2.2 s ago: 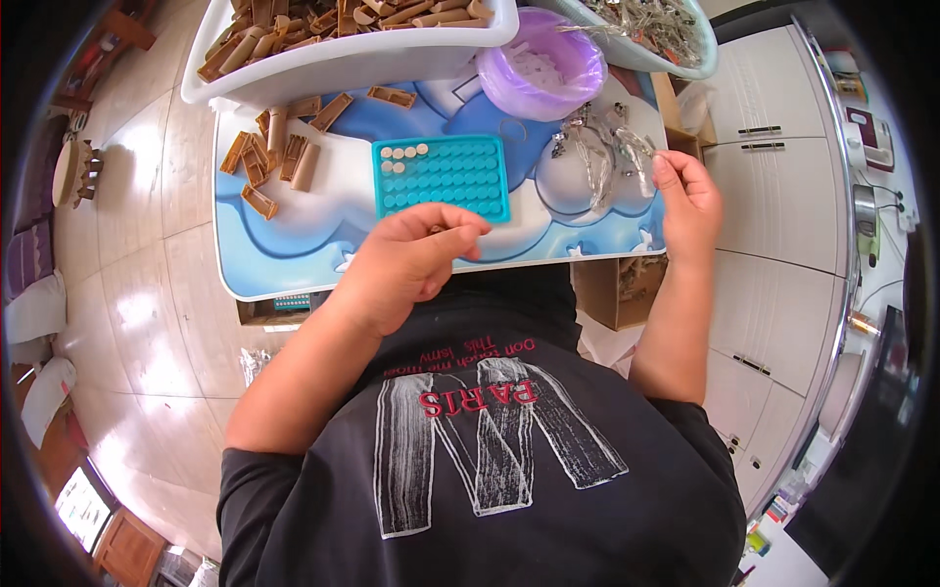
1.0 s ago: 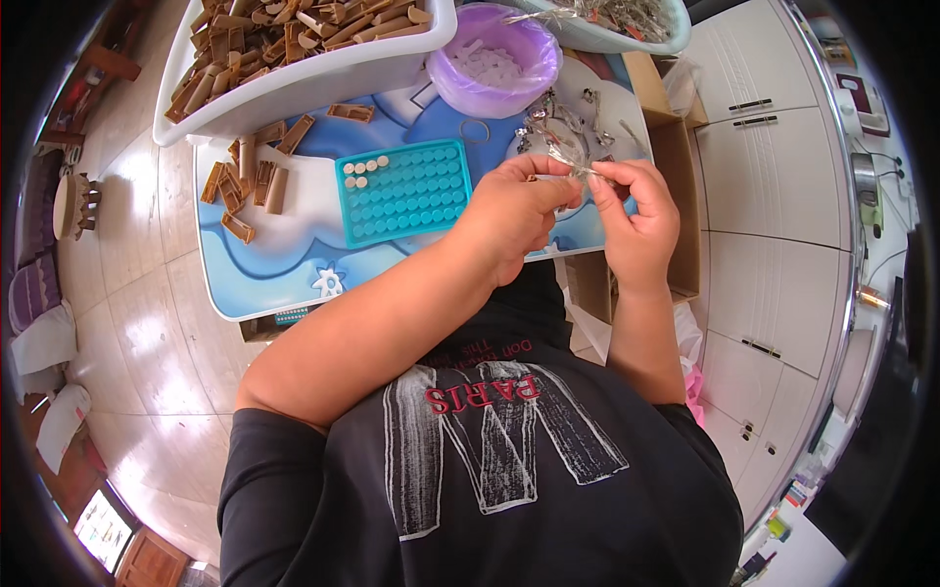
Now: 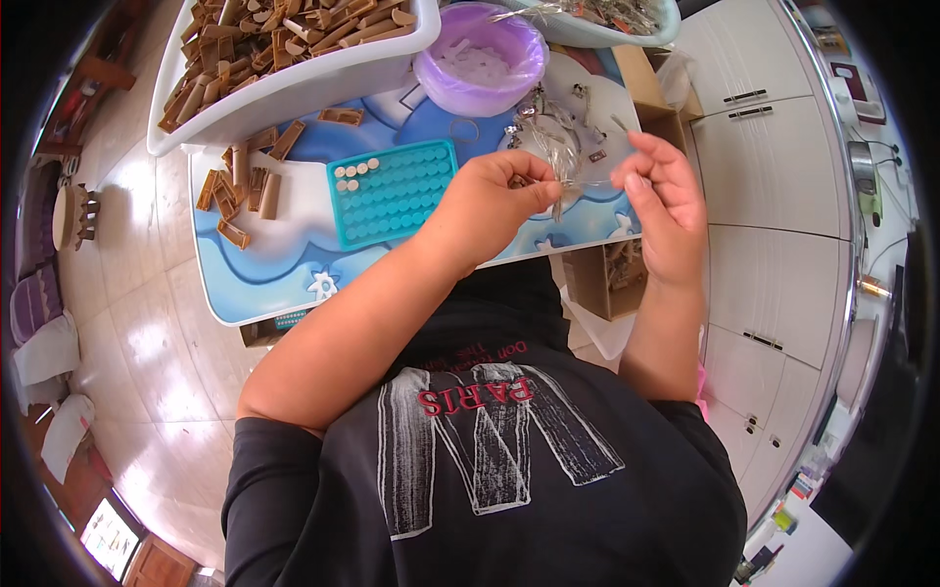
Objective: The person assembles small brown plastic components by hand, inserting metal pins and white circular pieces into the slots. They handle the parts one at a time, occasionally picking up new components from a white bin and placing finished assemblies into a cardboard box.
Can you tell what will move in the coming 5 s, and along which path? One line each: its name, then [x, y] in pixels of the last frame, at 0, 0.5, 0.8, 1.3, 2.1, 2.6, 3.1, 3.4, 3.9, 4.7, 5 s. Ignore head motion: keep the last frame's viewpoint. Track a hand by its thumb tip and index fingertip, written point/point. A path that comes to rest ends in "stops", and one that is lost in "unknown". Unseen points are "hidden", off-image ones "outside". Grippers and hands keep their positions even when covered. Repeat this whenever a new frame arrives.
brown plastic half shell: [519, 182] [514, 186] [511, 189] [506, 193] [422, 219] [363, 241] [407, 247] [405, 250] [376, 243] [366, 252] [359, 265]
bundled silver LED wire string: [558, 194] [566, 202] [567, 200] [565, 199] [500, 285] [427, 289] [471, 322] [485, 318] [436, 310] [400, 310] [383, 311]
left hand: [560, 186]/[556, 183] [554, 210]/[547, 206] [556, 202]/[552, 189] [545, 203]/[539, 204] [441, 249]/[452, 257] [399, 225]/[399, 234] [384, 220]/[410, 222] [377, 242]/[415, 237] [385, 233]/[396, 240] [399, 241]/[402, 241] [351, 220]/[381, 219]
right hand: [627, 177]/[629, 133] [602, 161]/[605, 135] [608, 158]/[614, 120] [618, 184]/[617, 171] [478, 236]/[473, 220] [445, 246]/[433, 225] [425, 269]/[419, 267] [434, 265]/[427, 273] [420, 256]/[420, 238] [422, 241]/[426, 229] [428, 232]/[434, 225]

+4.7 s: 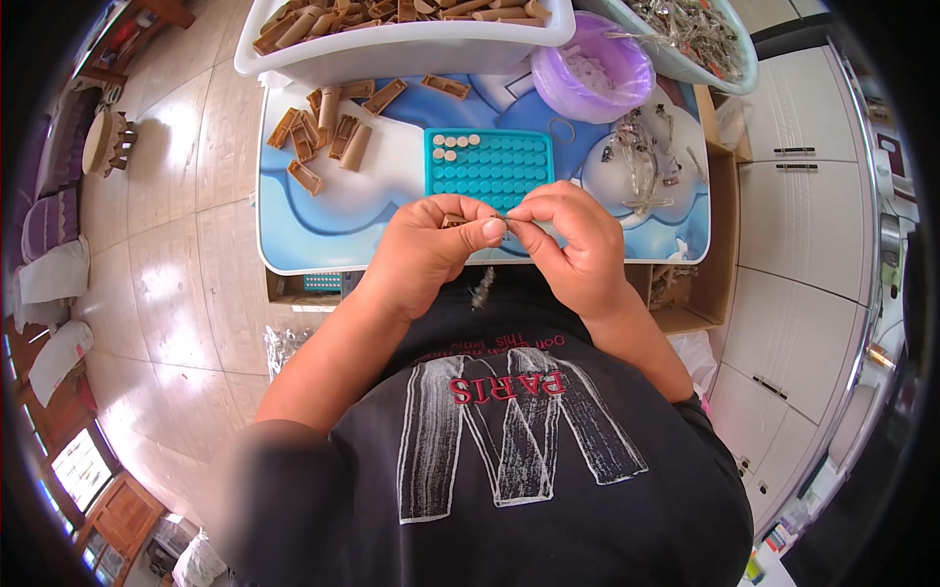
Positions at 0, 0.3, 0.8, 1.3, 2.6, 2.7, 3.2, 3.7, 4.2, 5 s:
brown plastic half shell: [457, 223] [446, 235] [480, 232] [479, 243] [461, 197] [466, 196] [438, 185] [455, 196] [455, 199] [454, 221]
bundled silver LED wire string: [482, 288] [467, 285] [466, 297] [450, 303] [469, 271] [469, 269] [467, 271] [456, 265] [474, 273] [472, 266]
left hand: [496, 219]/[493, 221] [448, 189]/[476, 195] [465, 195]/[494, 197] [474, 207]/[500, 208] [448, 172]/[443, 152] [451, 173]/[446, 150] [416, 163]/[419, 144] [430, 175]/[431, 154] [431, 173]/[437, 156] [435, 197]/[448, 190]
right hand: [517, 224]/[527, 214] [526, 217]/[536, 211] [503, 222]/[509, 212] [503, 220]/[508, 211] [471, 237]/[494, 217] [462, 241]/[489, 219] [493, 255]/[497, 237] [460, 255]/[476, 235] [478, 245]/[488, 225] [468, 238]/[470, 224]

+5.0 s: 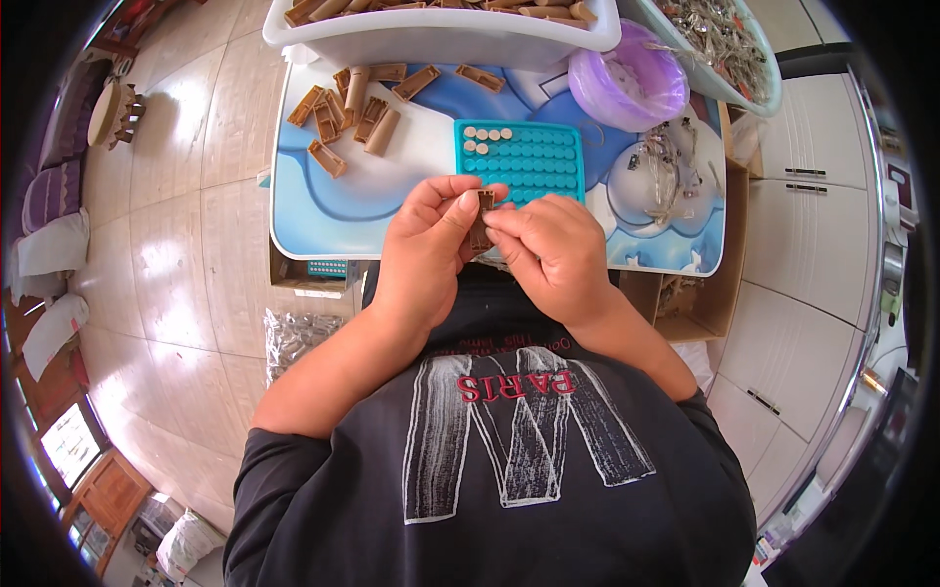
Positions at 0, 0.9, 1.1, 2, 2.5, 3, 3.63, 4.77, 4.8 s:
brown plastic half shell: [482, 217] [459, 212] [459, 213] [462, 206] [463, 205] [461, 206] [427, 212] [478, 209] [481, 209]
bundled silver LED wire string: [496, 264] [480, 266] [480, 265] [477, 263] [477, 264] [477, 263] [453, 275] [513, 277] [514, 279]
rounded brown plastic cover: [382, 132] [382, 132] [382, 132] [382, 132] [382, 132] [382, 132] [382, 132] [501, 205] [504, 202]
small silver button cell: [505, 134] [466, 189] [458, 196] [460, 196] [461, 196] [459, 197] hidden hidden hidden
small silver button cell: [482, 148] [482, 148] [482, 148] [465, 183] [463, 189] [461, 191] hidden hidden hidden
small silver button cell: [493, 135] [493, 135] [493, 135] [493, 135] [492, 135] [462, 181] hidden hidden hidden
left hand: [464, 191]/[477, 185] [444, 189]/[463, 177] [447, 190]/[463, 177] [446, 184]/[460, 171] [445, 185]/[459, 172] [445, 184]/[460, 173] [416, 185]/[429, 179] [469, 174]/[490, 174] [472, 173]/[493, 173]
right hand: [496, 236]/[500, 222] [481, 194]/[494, 186] [473, 204]/[483, 198] [477, 189]/[486, 181] [502, 149]/[504, 138] [476, 183]/[487, 176] [437, 176]/[444, 167] [491, 196]/[499, 160] [493, 207]/[503, 160]

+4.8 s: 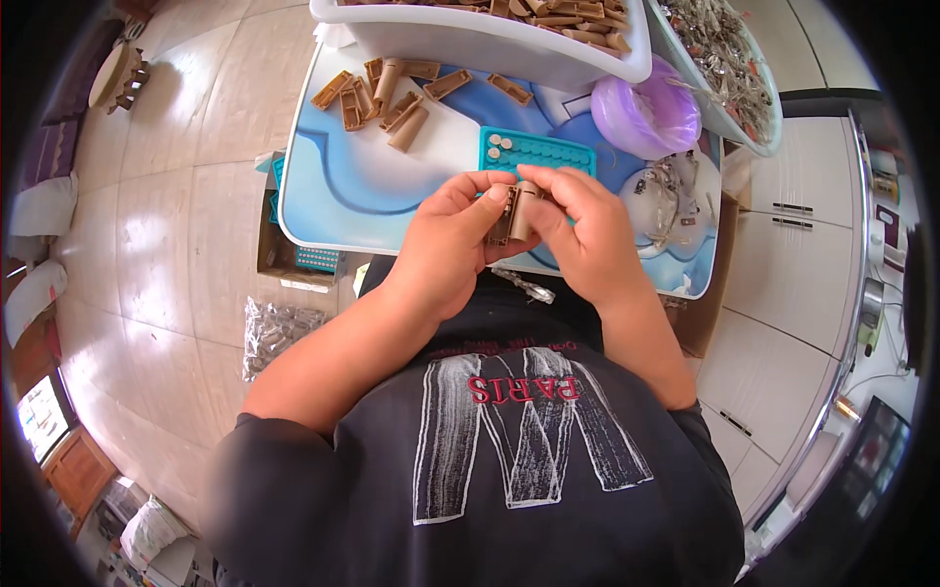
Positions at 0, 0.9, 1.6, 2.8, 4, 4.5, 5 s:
brown plastic half shell: [501, 216] [530, 219] [550, 222] [559, 224] [538, 233] stops
rounded brown plastic cover: [523, 211] [545, 219] [558, 220] [562, 222] [540, 231] stops
left hand: [498, 180]/[515, 183] [525, 189]/[552, 184] [559, 232]/[553, 177] [559, 225]/[570, 203] [540, 199]/[557, 206] [545, 209]/[557, 213] [534, 202]/[555, 205]
right hand: [516, 215]/[528, 171] [529, 260]/[560, 186] [550, 238]/[564, 190] [634, 101]/[628, 97] [582, 231]/[587, 221] [578, 244]/[577, 233] [583, 225]/[587, 217]

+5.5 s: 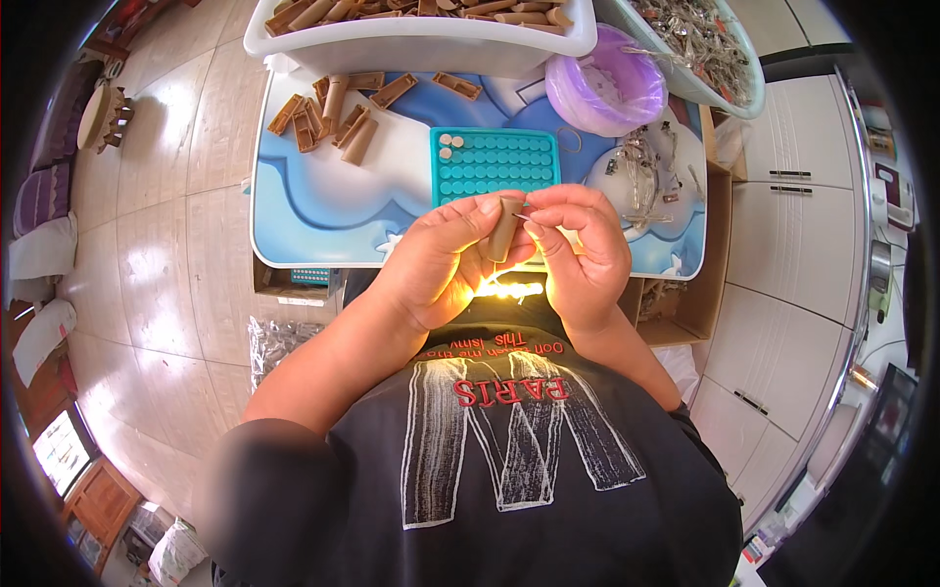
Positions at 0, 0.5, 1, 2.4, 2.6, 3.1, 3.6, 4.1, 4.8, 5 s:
brown plastic half shell: [350, 126] [350, 126] [350, 126] [362, 153] [375, 158] [372, 168] [483, 349] [491, 262] [509, 245] [509, 244]
bundled silver LED wire string: hidden hidden hidden [669, 155] [669, 155] [669, 155] [683, 165] [696, 174] [559, 278] [561, 280]
left hand: [489, 197]/[525, 199] [487, 198]/[529, 201] [490, 200]/[524, 209] [347, 138]/[339, 133] [362, 148]/[350, 138] [356, 185]/[362, 173] [474, 355]/[506, 322] [489, 247]/[511, 222] [510, 220]/[523, 213] [506, 221]/[520, 213]
right hand: [530, 223]/[541, 216] [524, 224]/[536, 215] [525, 224]/[534, 218] [705, 249]/[711, 237] [697, 220]/[700, 205] [683, 184]/[687, 176] [710, 164]/[711, 165] [712, 179]/[713, 163] [550, 231]/[549, 218] [555, 227]/[553, 219]

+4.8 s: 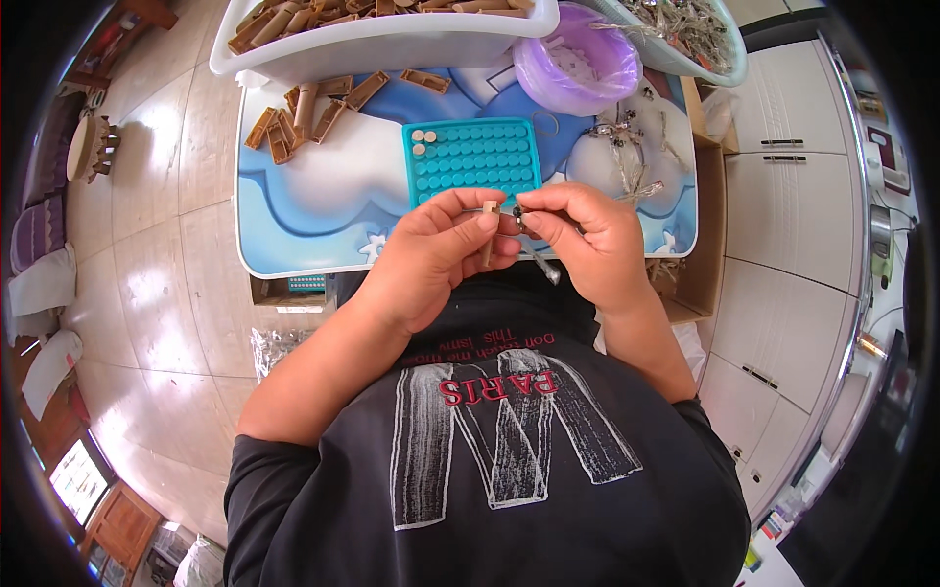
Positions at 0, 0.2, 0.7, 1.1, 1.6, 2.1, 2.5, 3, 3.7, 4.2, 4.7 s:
brown plastic half shell: [488, 235] [488, 234] [498, 232] [499, 234] [488, 233] [491, 239] [478, 218] [473, 209] [469, 215] [465, 220] [394, 201]
bundled silver LED wire string: [543, 264] [546, 266] [519, 287] [525, 292] [502, 288] [469, 295] [515, 277] [479, 288] [456, 283] [443, 285] [395, 268]
left hand: [487, 210]/[501, 202] [484, 211]/[499, 202] [485, 214]/[506, 196] [485, 212]/[511, 194] [487, 215]/[506, 200] [479, 210]/[504, 205] [471, 196]/[479, 184] [458, 186]/[466, 174] [455, 191]/[466, 179] [456, 198]/[471, 185] [385, 188]/[401, 172]
right hand: [530, 217]/[528, 204] [535, 213]/[533, 205] [518, 217]/[528, 208] [519, 211]/[526, 210] [511, 217]/[520, 211] [510, 217]/[513, 207] [509, 227]/[523, 216] [491, 254]/[499, 238] [490, 245]/[486, 218] [483, 207]/[485, 190] [446, 141]/[443, 126]

